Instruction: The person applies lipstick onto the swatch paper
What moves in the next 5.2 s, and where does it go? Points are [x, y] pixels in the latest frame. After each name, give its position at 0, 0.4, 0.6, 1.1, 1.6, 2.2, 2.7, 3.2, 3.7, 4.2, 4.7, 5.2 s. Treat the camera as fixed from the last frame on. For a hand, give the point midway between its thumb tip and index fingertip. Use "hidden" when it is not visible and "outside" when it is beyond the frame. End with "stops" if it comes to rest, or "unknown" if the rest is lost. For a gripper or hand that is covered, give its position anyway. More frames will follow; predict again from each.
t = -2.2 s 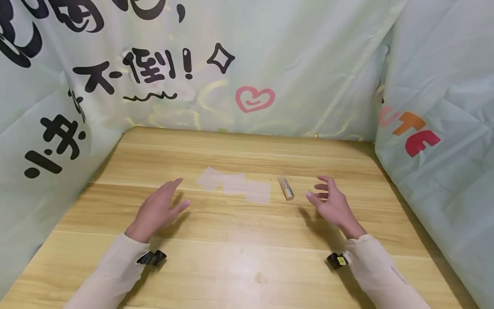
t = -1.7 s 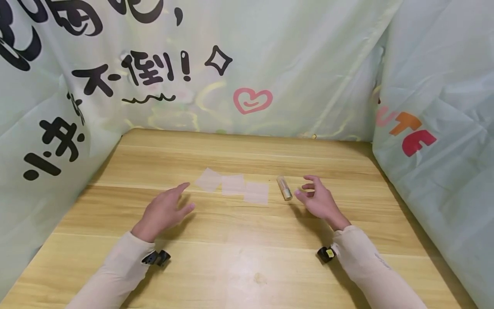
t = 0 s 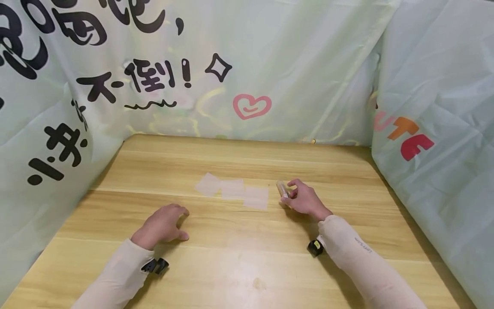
red lipstick in metallic tube: [284, 194] [284, 193] [284, 193] [285, 193] [291, 189] [293, 187] [289, 185] [286, 184] [280, 185] [277, 186] [273, 189] [266, 191]
clear pink lipstick cap: [281, 188] [281, 187] [279, 187] [280, 188] [285, 184] [286, 183] [282, 181] [279, 180] [272, 181] [269, 182] [264, 186] [257, 190]
left hand: [191, 229] [190, 232] [190, 231] [190, 231] [190, 232] [190, 231] [195, 210] [206, 198] [216, 192] [228, 191] [237, 191] [243, 193]
right hand: [290, 193] [289, 194] [290, 194] [291, 194] [295, 191] [297, 188] [293, 186] [291, 185] [286, 186] [284, 188] [279, 189] [272, 192]

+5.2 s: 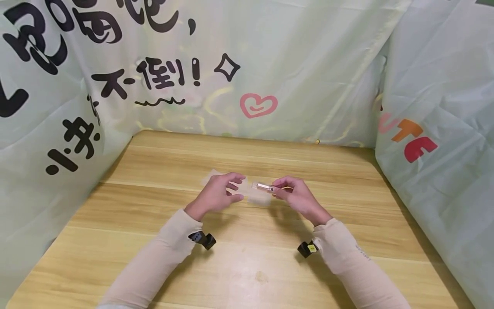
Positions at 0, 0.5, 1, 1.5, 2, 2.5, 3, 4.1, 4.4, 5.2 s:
red lipstick in metallic tube: [271, 188] [266, 191] [263, 192] [261, 192] [263, 192] [268, 190] [272, 189] [275, 187] [277, 187] [279, 187]
clear pink lipstick cap: [262, 186] [257, 189] [252, 191] [251, 191] [250, 192] [245, 189] [246, 188] [244, 193] [242, 200] [239, 213]
left hand: [248, 189] [257, 192] [258, 194] [258, 195] [258, 197] [254, 193] [254, 192] [252, 197] [249, 204] [245, 216]
right hand: [277, 189] [272, 192] [268, 192] [266, 193] [267, 194] [274, 192] [277, 189] [282, 188] stops

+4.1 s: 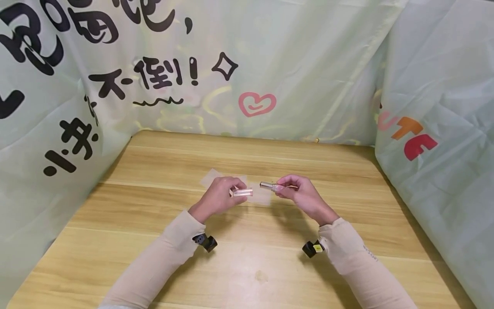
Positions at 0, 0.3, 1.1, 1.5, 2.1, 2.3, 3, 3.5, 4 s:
clear pink lipstick cap: [242, 192] [241, 199] [237, 212] [237, 216] [237, 218] stops
left hand: [251, 196] [248, 204] [244, 216] [242, 220] [242, 222] [242, 223] [252, 205] [259, 193] [263, 190]

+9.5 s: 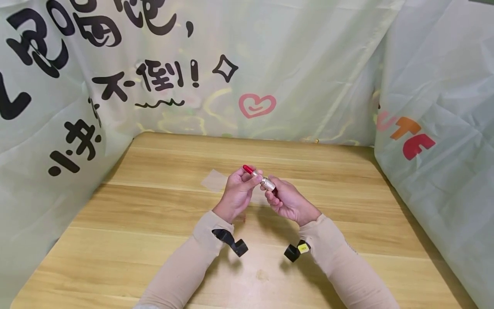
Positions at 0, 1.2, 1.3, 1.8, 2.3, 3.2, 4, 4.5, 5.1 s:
red lipstick in metallic tube: [262, 179] [260, 175] [260, 175] [263, 173] [261, 175] [253, 174] [242, 177] [236, 177] [228, 178]
left hand: [264, 174] [259, 173] [257, 172] [244, 173] [227, 175] [216, 189] [210, 190] stops
right hand: [270, 183] [270, 177] [271, 176] [274, 175] [272, 175] [263, 174] [251, 176] [244, 177] [236, 177]

